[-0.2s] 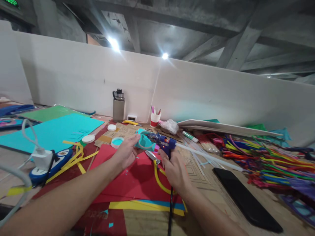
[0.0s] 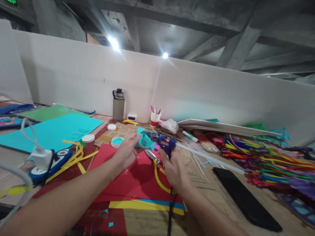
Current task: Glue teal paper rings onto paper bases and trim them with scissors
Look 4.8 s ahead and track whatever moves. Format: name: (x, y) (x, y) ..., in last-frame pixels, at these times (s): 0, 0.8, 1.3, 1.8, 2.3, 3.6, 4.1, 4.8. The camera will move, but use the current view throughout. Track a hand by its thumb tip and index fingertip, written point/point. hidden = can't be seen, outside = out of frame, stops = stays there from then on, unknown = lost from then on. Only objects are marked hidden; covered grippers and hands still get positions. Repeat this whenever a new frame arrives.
right hand: (161, 148)/(160, 150) (160, 147)/(160, 145) (160, 148)/(159, 144) (160, 148)/(160, 141) (159, 148)/(159, 141) (159, 148)/(157, 143) (159, 148)/(156, 142) (162, 147)/(160, 143)

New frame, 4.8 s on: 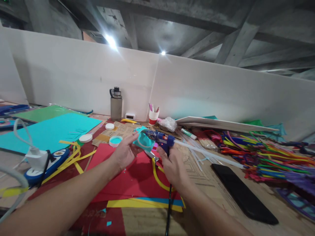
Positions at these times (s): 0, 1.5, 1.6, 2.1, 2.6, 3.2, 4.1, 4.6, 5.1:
blue hot glue gun: (164, 140) (162, 140) (161, 140) (155, 145) (159, 142) (160, 142) (163, 140) (160, 142) (164, 140)
right hand: (159, 145)/(157, 141) (158, 146)/(157, 141) (158, 146)/(157, 141) (153, 151)/(152, 145) (155, 149)/(155, 142) (156, 148)/(156, 142) (158, 145)/(158, 141) (155, 149)/(154, 141) (160, 145)/(157, 140)

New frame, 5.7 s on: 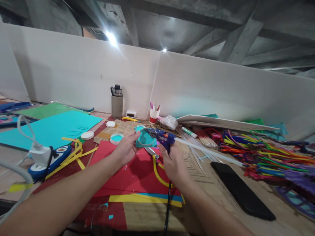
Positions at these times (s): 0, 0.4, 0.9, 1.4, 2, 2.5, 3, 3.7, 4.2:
blue hot glue gun: (165, 138) (163, 138) (166, 138) (162, 139) (164, 139) (167, 138) (166, 136) (164, 137) (154, 143)
teal paper ring on square base: (146, 138) (147, 137) (148, 137) (147, 136) (148, 136) (145, 134) (145, 135) (140, 134) (140, 131)
left hand: (141, 132)/(145, 130) (143, 134)/(145, 131) (142, 133)/(146, 131) (142, 133)/(147, 133) (143, 134)/(147, 133) (141, 133)/(143, 131) (141, 133)/(143, 131) (139, 132)/(139, 129) (139, 131)/(139, 126)
right hand: (160, 143)/(159, 138) (159, 144)/(158, 139) (161, 143)/(160, 138) (158, 145)/(157, 140) (159, 145)/(157, 140) (161, 142)/(160, 136) (162, 142)/(161, 136) (159, 144)/(158, 140) (153, 149)/(152, 142)

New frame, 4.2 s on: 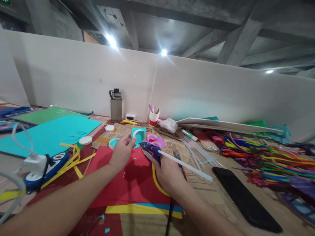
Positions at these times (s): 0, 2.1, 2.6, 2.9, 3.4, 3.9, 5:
blue hot glue gun: (152, 150) hidden (183, 152) (183, 152) (183, 152) (183, 152) (180, 148)
teal paper ring on square base: (138, 136) (134, 156) (129, 168) stops
smaller teal paper ring on base: hidden (136, 141) (136, 141) (136, 141) (135, 141) (132, 134) (134, 143)
left hand: (137, 137)/(138, 131) (137, 148)/(137, 148) (132, 139)/(128, 144) (119, 125)/(120, 128) (126, 139)/(123, 138) (126, 126)/(127, 129) (133, 136)/(135, 135)

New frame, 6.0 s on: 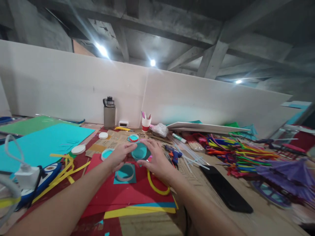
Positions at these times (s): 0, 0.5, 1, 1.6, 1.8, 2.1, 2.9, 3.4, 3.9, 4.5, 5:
blue hot glue gun: (174, 153) (173, 151) (179, 144) (159, 141) (153, 144) (152, 145) (153, 145) (153, 146) (154, 146) stops
smaller teal paper ring on base: (139, 151) (133, 144) (132, 146) (134, 143) (135, 144) (138, 145) (140, 146) stops
left hand: (138, 144)/(142, 145) (130, 139)/(133, 140) (130, 140)/(132, 140) (129, 139)/(132, 141) (130, 140)/(134, 140) (134, 142)/(137, 141) (135, 143)/(138, 143) (135, 143)/(139, 144) (135, 144)/(138, 144) (137, 144)/(138, 143) (136, 146)/(138, 141)
right hand: (140, 158)/(141, 140) (171, 153)/(175, 156) (174, 144)/(174, 144) (154, 149)/(153, 148) (151, 154)/(149, 148) (150, 153)/(149, 145) (150, 154)/(149, 146) (149, 154)/(148, 146) (151, 154)/(150, 146) stops

